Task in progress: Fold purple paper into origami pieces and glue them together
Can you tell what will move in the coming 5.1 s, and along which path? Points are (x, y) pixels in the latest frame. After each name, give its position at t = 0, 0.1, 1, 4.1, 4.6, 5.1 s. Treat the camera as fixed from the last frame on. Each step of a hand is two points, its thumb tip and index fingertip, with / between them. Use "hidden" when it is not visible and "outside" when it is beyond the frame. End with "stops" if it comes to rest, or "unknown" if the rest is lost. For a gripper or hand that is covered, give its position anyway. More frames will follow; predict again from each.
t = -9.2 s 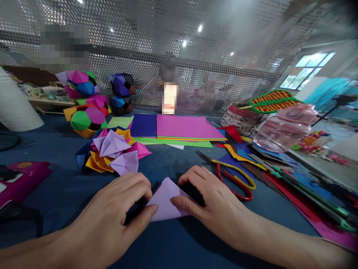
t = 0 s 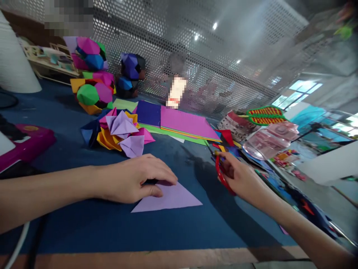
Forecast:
light purple paper square: (168, 198) (166, 197) (162, 195) (143, 202) (155, 197) (165, 196)
red and yellow handled scissors: (222, 164) (220, 174) (200, 190) (166, 195) (183, 193) (202, 189)
left hand: (163, 192)/(179, 185) (160, 194)/(182, 180) (150, 197)/(180, 164) (138, 182)/(167, 180) (142, 179)/(173, 171) (151, 179)/(180, 166)
right hand: (217, 171)/(214, 159) (206, 170)/(208, 160) (178, 180)/(182, 169) (134, 179)/(144, 177) (157, 182)/(164, 177) unknown

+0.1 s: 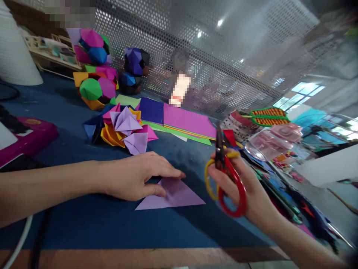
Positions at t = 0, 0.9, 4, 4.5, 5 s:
light purple paper square: (171, 196) (167, 194) (147, 200) (159, 195) (169, 195)
red and yellow handled scissors: (223, 173) (203, 189) (171, 193) (187, 192) (206, 188)
left hand: (165, 192)/(186, 179) (154, 195)/(185, 163) (142, 180)/(171, 178) (146, 177)/(177, 169) (155, 178)/(185, 165)
right hand: (211, 170)/(213, 160) (183, 179)/(187, 168) (140, 177)/(150, 175) (163, 180)/(169, 175) unknown

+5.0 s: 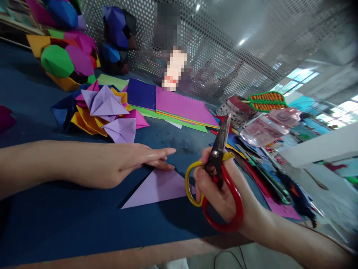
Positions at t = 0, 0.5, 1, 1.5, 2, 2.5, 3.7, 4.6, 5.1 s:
light purple paper square: (161, 188) (163, 189) (172, 180) (169, 181) (167, 177) (169, 161) (172, 181) (176, 173) (175, 173)
red and yellow handled scissors: (201, 178) (219, 174) (214, 154) (217, 157) stops
left hand: (144, 169)/(178, 154) (144, 168)/(178, 154) (143, 169)/(181, 148) (155, 145)/(170, 124) (169, 189)/(183, 147) (166, 168)/(181, 141) (148, 219)/(183, 177) (153, 172)/(163, 160) (159, 170)/(166, 162)

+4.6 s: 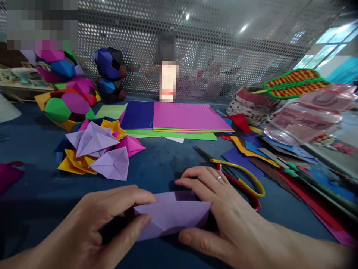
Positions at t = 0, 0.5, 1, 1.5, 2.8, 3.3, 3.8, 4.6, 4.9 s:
light purple paper square: (172, 214) (170, 214) (169, 209) (167, 205) (180, 222) (176, 240) (161, 218) (170, 234) (171, 234)
left hand: (143, 215)/(152, 198) (149, 213)/(158, 199) (149, 205)/(150, 211) (145, 206)/(152, 190) (130, 224)/(171, 222) (144, 267)/(181, 260) (128, 236)/(157, 239) (150, 254)/outside (149, 231)/(138, 240)
right hand: (180, 231)/(179, 188) (185, 220)/(186, 214) (179, 218)/(178, 193) (182, 206)/(180, 213) (197, 234)/(175, 202) (199, 230)/(175, 215) (198, 208)/(174, 203) (192, 253)/(202, 258) (185, 236)/(180, 199)

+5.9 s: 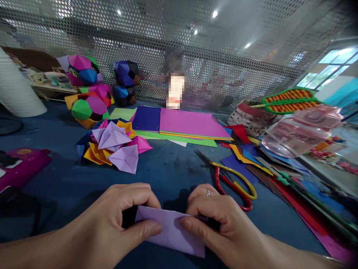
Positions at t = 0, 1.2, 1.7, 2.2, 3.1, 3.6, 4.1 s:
light purple paper square: (171, 229) (166, 231) (168, 225) (167, 227) (167, 226) (170, 228) (167, 214)
left hand: (153, 219)/(154, 225) (154, 205)/(154, 218) (159, 262)/(172, 258) (143, 251)/(164, 268) (141, 257)/(167, 267) (150, 227)/(173, 219) (162, 209)/(140, 223)
right hand: (182, 221)/(192, 236) (178, 209)/(183, 219) (179, 208)/(183, 219) (180, 208)/(182, 214) (205, 235)/(181, 196) (166, 240)/(179, 214) (180, 204)/(192, 210)

